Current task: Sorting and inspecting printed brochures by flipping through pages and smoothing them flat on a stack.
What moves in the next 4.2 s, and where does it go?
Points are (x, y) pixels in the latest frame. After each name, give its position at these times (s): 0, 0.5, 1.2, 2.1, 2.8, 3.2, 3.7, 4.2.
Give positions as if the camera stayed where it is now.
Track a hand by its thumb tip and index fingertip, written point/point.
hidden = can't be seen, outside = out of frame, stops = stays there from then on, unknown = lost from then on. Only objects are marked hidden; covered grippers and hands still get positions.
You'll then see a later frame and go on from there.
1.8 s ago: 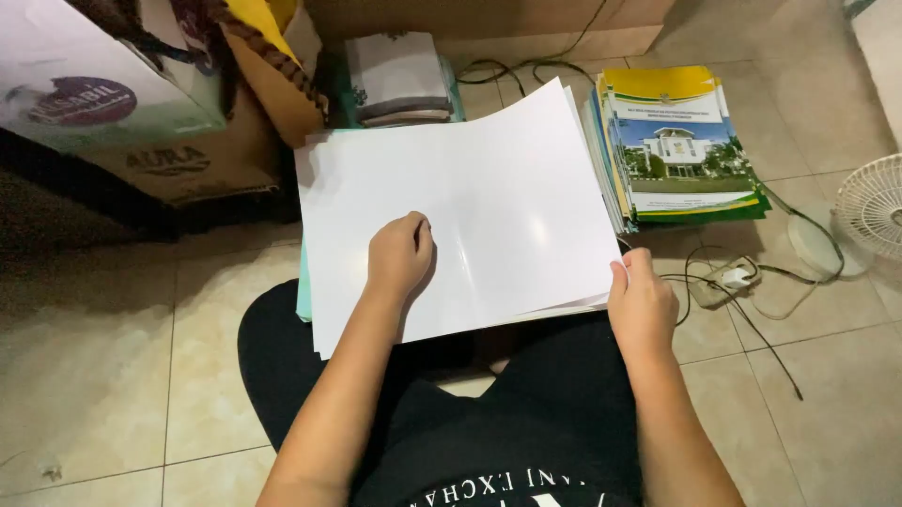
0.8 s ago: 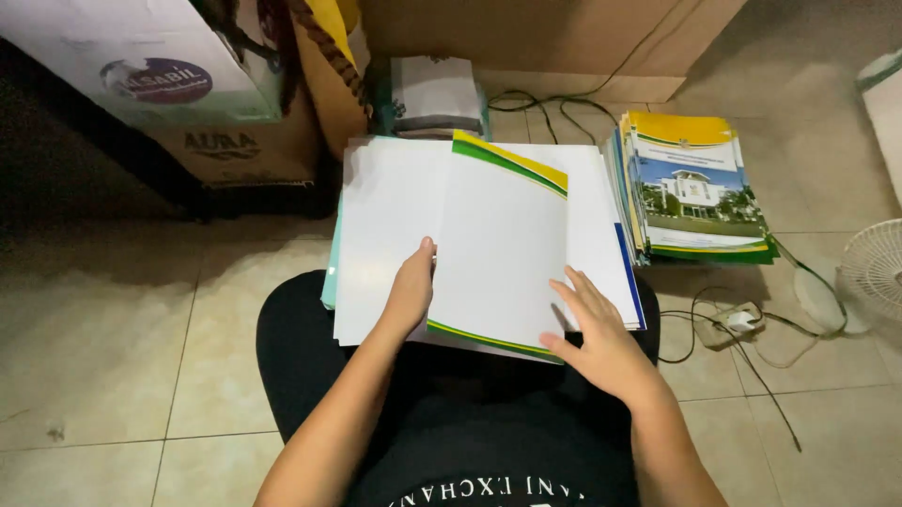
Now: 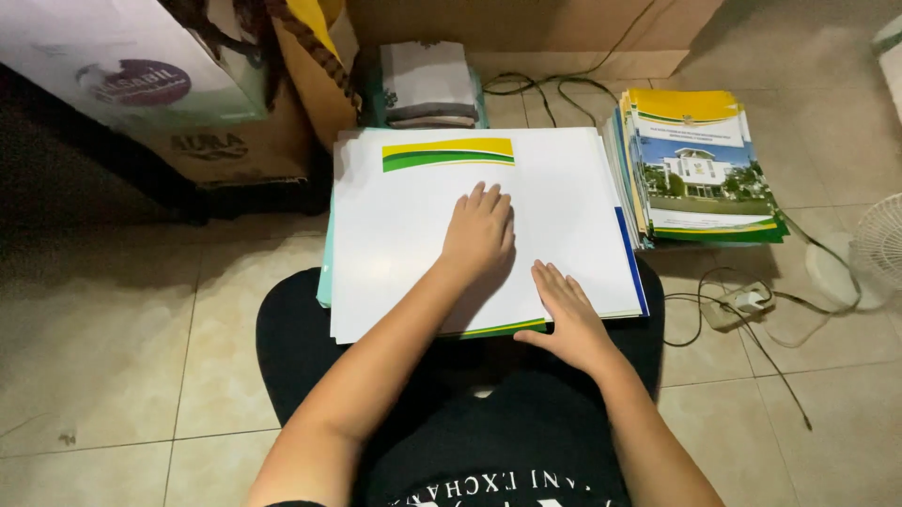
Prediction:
left hand: (511, 221)/(508, 195) (502, 199)/(500, 172) (496, 191)/(495, 166) (495, 192)/(485, 163) stops
right hand: (509, 333)/(535, 268) (524, 224)/(517, 196) (516, 195)/(508, 167) (530, 235)/(522, 205) (528, 233)/(518, 202) (522, 210)/(508, 181) (510, 173)/(507, 145) (513, 209)/(518, 182)

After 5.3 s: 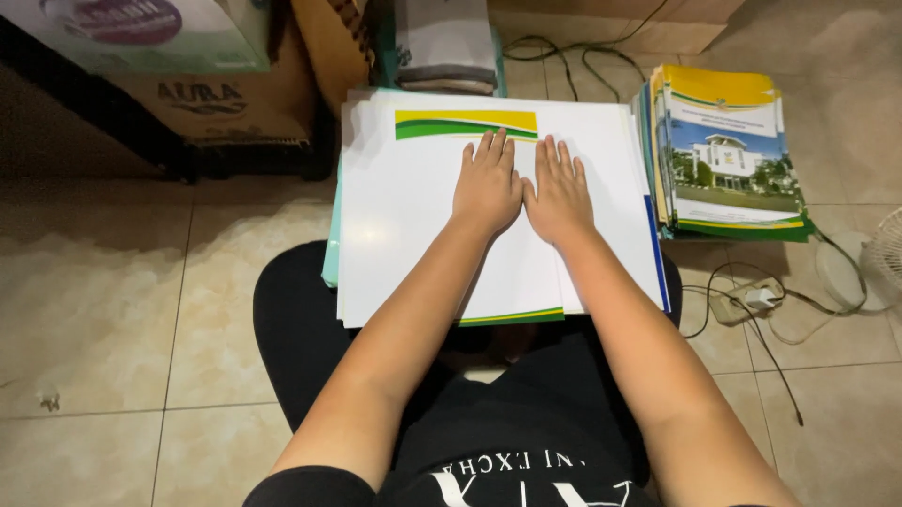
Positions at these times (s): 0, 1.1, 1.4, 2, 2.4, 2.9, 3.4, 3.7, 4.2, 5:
left hand: (512, 174)/(509, 142) (505, 171)/(508, 141) (502, 169)/(506, 141) (500, 171)/(506, 143) (502, 169)/(505, 145) (531, 161)/(525, 126) (538, 148)/(532, 120) (516, 159)/(518, 126) (515, 161)/(512, 135) (517, 158)/(512, 140)
right hand: (525, 179)/(541, 146) (525, 182)/(542, 152) (520, 149)/(537, 120) (516, 186)/(520, 151) (515, 154)/(530, 125) (538, 273)/(551, 236) (534, 276)/(552, 239) (532, 181)/(545, 145) (533, 197)/(544, 162) (538, 181)/(540, 128)

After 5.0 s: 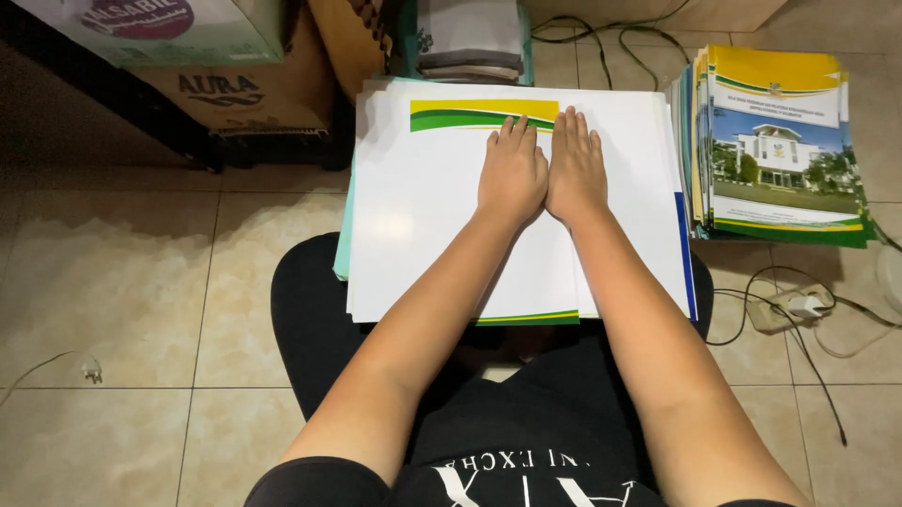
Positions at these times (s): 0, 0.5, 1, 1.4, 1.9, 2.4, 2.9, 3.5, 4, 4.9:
right hand: (558, 175)/(563, 118) (562, 195)/(566, 143) (555, 196)/(567, 152) (555, 197)/(565, 153) (553, 194)/(565, 153) (552, 195)/(566, 157) (553, 192)/(566, 154) (553, 180)/(565, 138) (548, 146)/(563, 106) (546, 147)/(562, 108)

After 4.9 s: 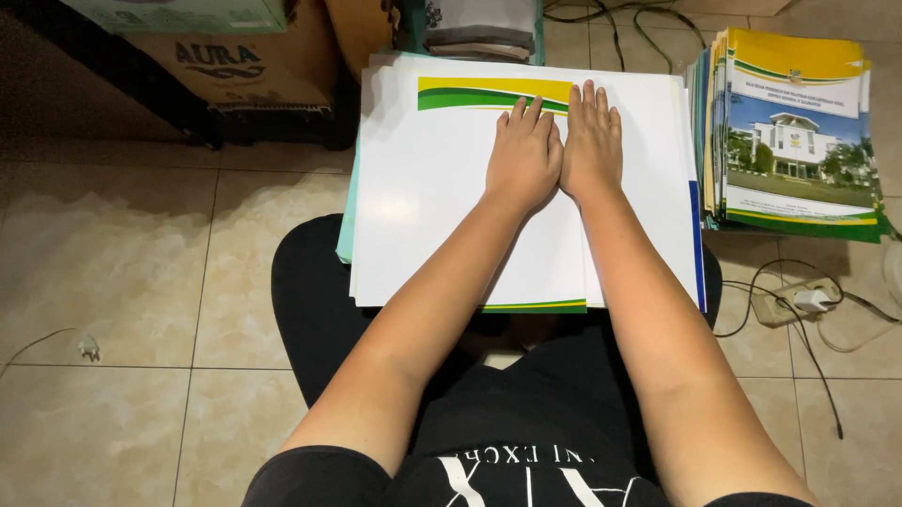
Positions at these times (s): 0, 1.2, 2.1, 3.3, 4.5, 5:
left hand: (554, 135)/(548, 118) (552, 135)/(546, 111) (556, 144)/(557, 113) (559, 171)/(562, 133) (570, 155)/(570, 125) (800, 177)/(818, 167)
right hand: (561, 129)/(579, 89) (557, 162)/(576, 124) (553, 249)/(584, 207) (568, 183)/(587, 145) (567, 193)/(582, 151) (454, 340)/(428, 349)

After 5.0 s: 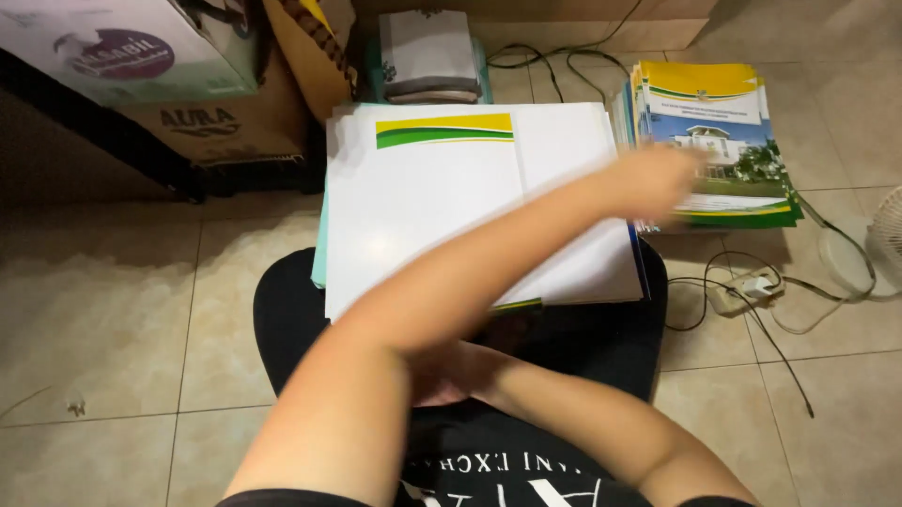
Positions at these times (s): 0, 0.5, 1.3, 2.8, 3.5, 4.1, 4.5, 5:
yellow-green brochure cover with white inside: (454, 206) (454, 206) (454, 206) (488, 220) (761, 101) (716, 134) stops
left hand: (693, 180)/(710, 171) (867, 480)/(845, 455) (822, 506)/(808, 472) (480, 265)/(472, 254) (528, 187)/(528, 191) (528, 197)/(532, 189) stops
right hand: (400, 359)/(377, 370) (445, 332)/(426, 331) (541, 293)/(537, 271) (543, 308)/(539, 313) (747, 201)/(765, 200) (621, 252)/(637, 243) (617, 247)/(644, 239) (629, 249)/(651, 222)

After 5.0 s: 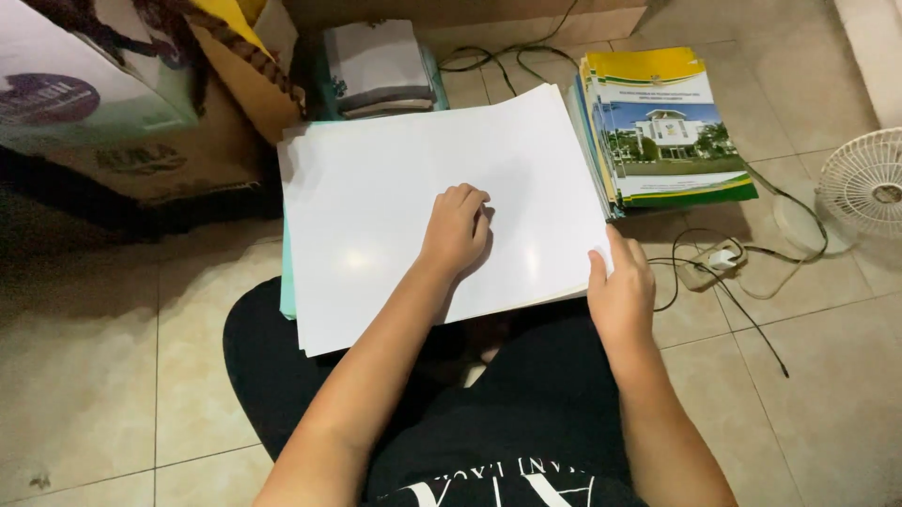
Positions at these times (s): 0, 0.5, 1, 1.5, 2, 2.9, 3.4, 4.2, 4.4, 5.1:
yellow-green brochure cover with white inside: (445, 215) (439, 221) (426, 217) (437, 220) (435, 226) (421, 251) (412, 242) stops
left hand: (483, 213)/(488, 204) (454, 222)/(460, 212) (403, 204)/(422, 201) (390, 227)/(402, 221) (462, 334)/(459, 282) (365, 257)/(369, 255) (438, 215)/(425, 178) (441, 184)/(435, 156) (429, 174)/(422, 144) (425, 177)/(419, 147)
right hand: (593, 255)/(610, 226) (612, 262)/(609, 254) (481, 321)/(474, 307) (581, 237)/(580, 237) (592, 257)/(599, 254) (491, 322)/(488, 267) (480, 327)/(493, 269) (467, 244)/(468, 212) (473, 251)/(476, 217) (450, 221)/(456, 185)

